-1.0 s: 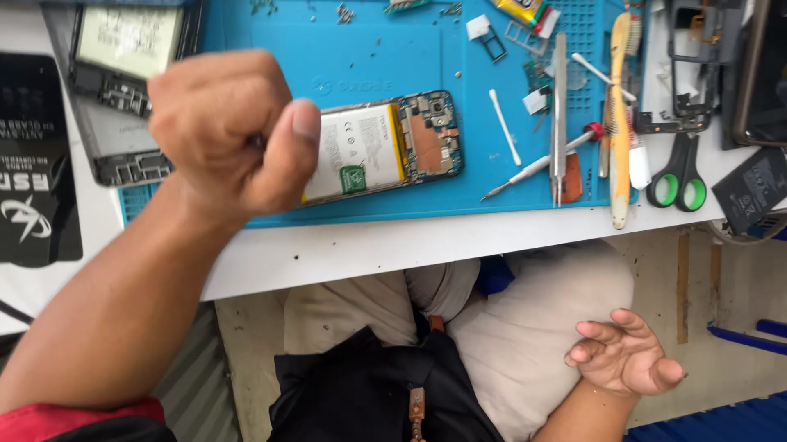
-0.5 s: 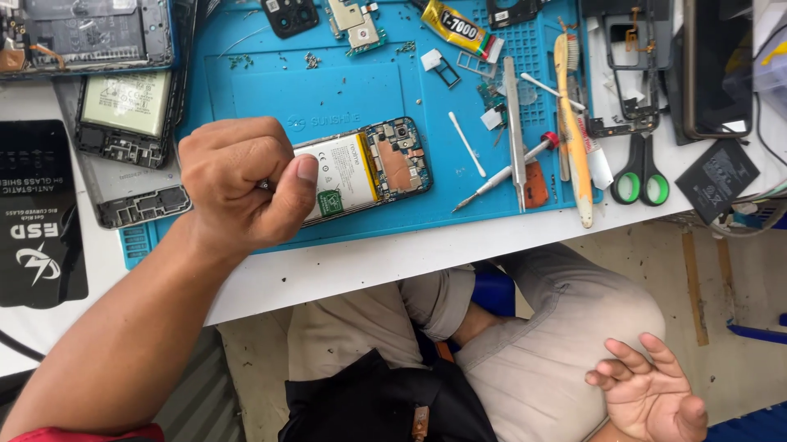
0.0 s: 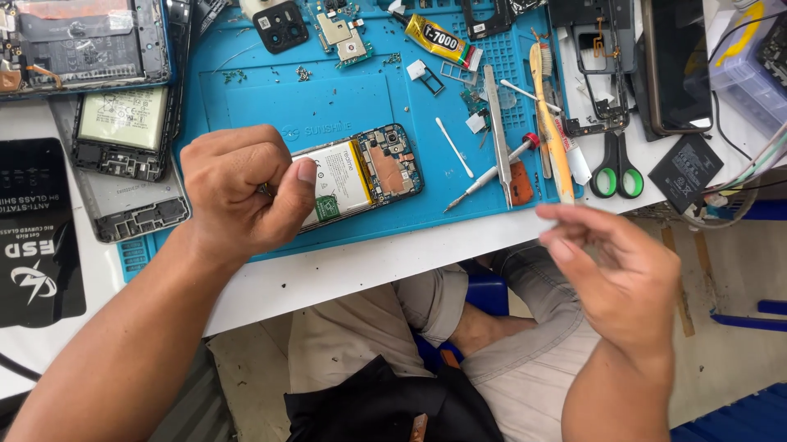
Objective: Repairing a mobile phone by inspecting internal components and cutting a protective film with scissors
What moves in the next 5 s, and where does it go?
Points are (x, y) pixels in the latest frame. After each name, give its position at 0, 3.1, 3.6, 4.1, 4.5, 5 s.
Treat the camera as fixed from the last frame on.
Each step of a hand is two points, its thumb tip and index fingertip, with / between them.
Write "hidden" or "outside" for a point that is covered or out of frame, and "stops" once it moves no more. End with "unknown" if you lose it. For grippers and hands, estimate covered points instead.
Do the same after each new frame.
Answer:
opened smartphone with exposed battery: (343, 179) (343, 179) (344, 180) (372, 199) (386, 214) (395, 220)
left hand: (305, 158)/(263, 198) (347, 203)/(304, 126) (330, 237)/(295, 158) (341, 214)/(311, 186) (347, 227)/(320, 207) (350, 238)/(321, 213)

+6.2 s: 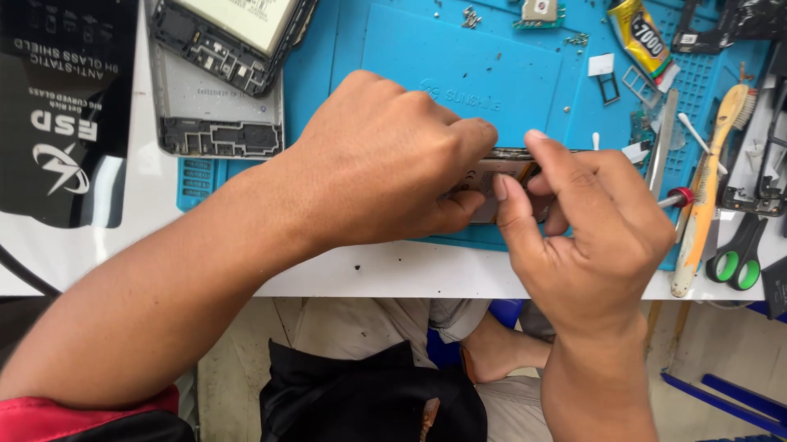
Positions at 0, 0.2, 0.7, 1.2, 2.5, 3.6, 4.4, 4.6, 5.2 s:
opened smartphone with exposed battery: (494, 178) (495, 183) (496, 183) (496, 188) (497, 193) (518, 192) (546, 216) (546, 220) (539, 227)
left hand: (469, 176)/(438, 159) (473, 178)/(438, 163) (482, 173)/(441, 163) (478, 172)/(435, 168) (480, 174)/(437, 173) (449, 172)/(433, 174) (435, 179)/(439, 218) (443, 186)/(444, 224) (454, 191)/(449, 231)
right hand: (513, 169)/(533, 141) (514, 165)/(527, 145) (511, 169)/(518, 144) (514, 167)/(516, 144) (510, 172)/(529, 174) (658, 177)/(692, 185) (625, 225)/(674, 232) (597, 232)/(635, 239) (562, 242)/(603, 246)

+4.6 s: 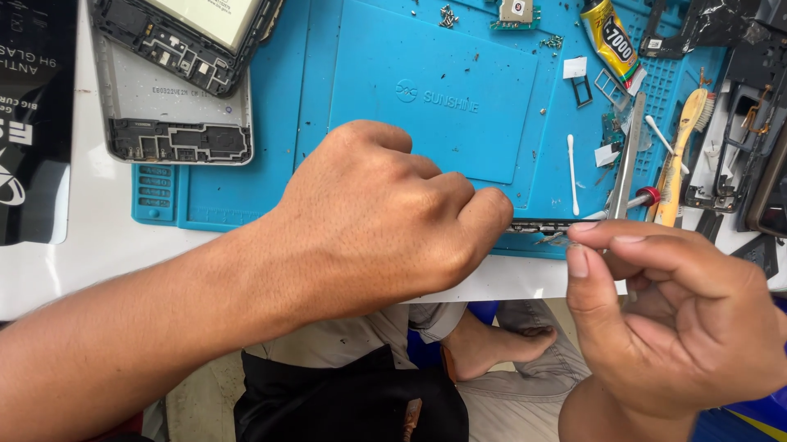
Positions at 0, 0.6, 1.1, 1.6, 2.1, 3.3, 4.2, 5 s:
opened smartphone with exposed battery: (534, 227) (526, 235) (521, 232) (520, 227) (517, 227) (515, 228) (529, 223) (531, 225)
left hand: (429, 193)/(432, 234) (440, 199)/(436, 241) (430, 193)/(431, 233) (435, 195)/(434, 232) (443, 195)/(435, 230) (439, 197)/(434, 232) (449, 199)/(437, 235) (454, 202)/(437, 236)
right hand: (581, 237)/(618, 244) (548, 247)/(588, 252) (547, 231)/(592, 249) (535, 232)/(579, 250) (535, 229)/(577, 250) (535, 232)/(576, 257) (523, 234)/(570, 263) (511, 242)/(557, 258)

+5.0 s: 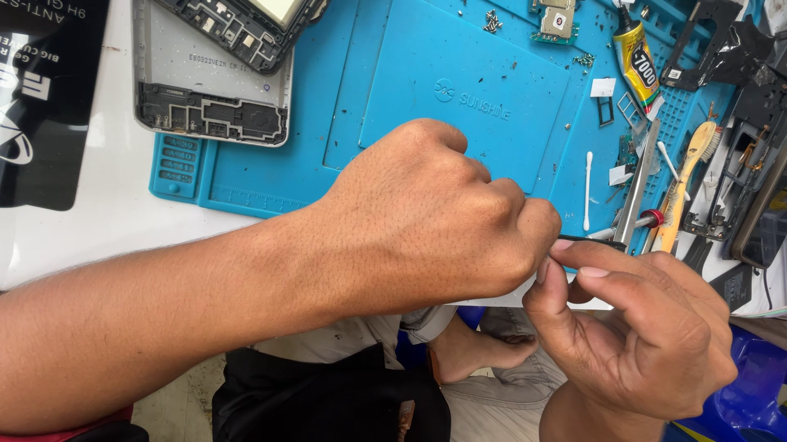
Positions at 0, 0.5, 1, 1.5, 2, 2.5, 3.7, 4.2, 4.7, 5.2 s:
opened smartphone with exposed battery: (573, 239) (577, 236) (567, 242) (580, 241) (578, 241) (581, 233) (582, 270) stops
left hand: (494, 209)/(476, 242) (497, 208)/(476, 238) (488, 207)/(478, 239) (491, 208)/(478, 238) (498, 209)/(477, 241) (473, 196)/(474, 235) (549, 260)/(491, 270) (584, 359)/(489, 273) (581, 348)/(486, 274) (530, 243)/(485, 269)
right hand: (549, 254)/(599, 275) (538, 258)/(599, 269) (564, 280)/(667, 249) (552, 262)/(654, 251) (556, 249)/(615, 266) (529, 271)/(593, 245) (554, 280)/(545, 255) (556, 279)/(547, 257) (550, 280)/(547, 261) (553, 284)/(548, 265)

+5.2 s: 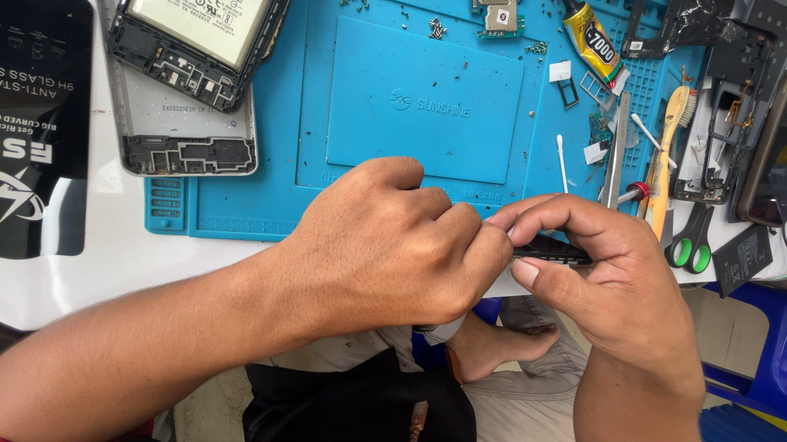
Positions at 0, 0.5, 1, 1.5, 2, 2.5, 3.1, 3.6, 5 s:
left hand: (485, 226)/(446, 256) (481, 215)/(445, 255) (479, 212)/(444, 255) (458, 211)/(445, 250) (454, 203)/(441, 251) (468, 203)/(448, 249) (470, 205)/(443, 253) (477, 208)/(446, 252) (484, 200)/(439, 251)
right hand: (520, 263)/(516, 245) (519, 262)/(514, 246) (520, 262)/(515, 244) (504, 256)/(511, 236) (498, 252)/(520, 232) (496, 264)/(512, 232) (522, 260)/(509, 238) stops

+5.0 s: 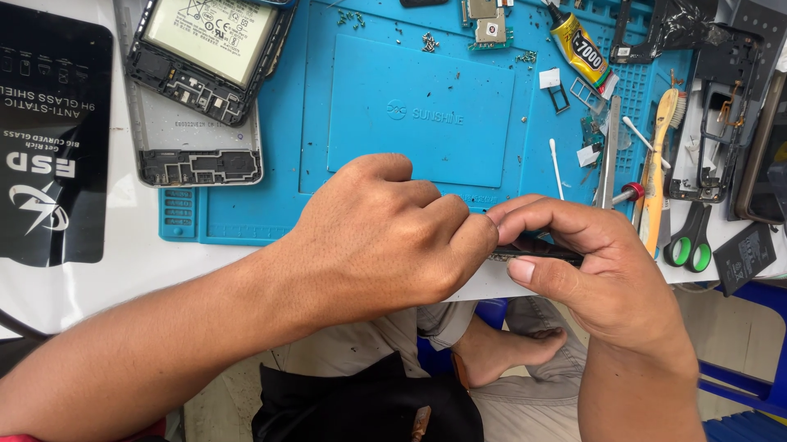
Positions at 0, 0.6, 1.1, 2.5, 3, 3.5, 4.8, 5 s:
opened smartphone with exposed battery: (524, 250) (523, 250) (525, 252) (512, 236) (530, 238) (537, 237) (531, 249) (531, 249)
left hand: (472, 201)/(430, 250) (472, 205)/(430, 251) (475, 205)/(430, 251) (439, 195)/(449, 220) (466, 204)/(503, 234) (482, 210)/(509, 238) (480, 208)/(453, 247) (482, 211)/(454, 247)
right hand: (513, 262)/(499, 241) (510, 262)/(500, 244) (512, 264)/(498, 241) (533, 238)/(532, 198) (527, 250)/(531, 211) (521, 268)/(519, 221) (512, 255)/(504, 238) (512, 254)/(505, 240)

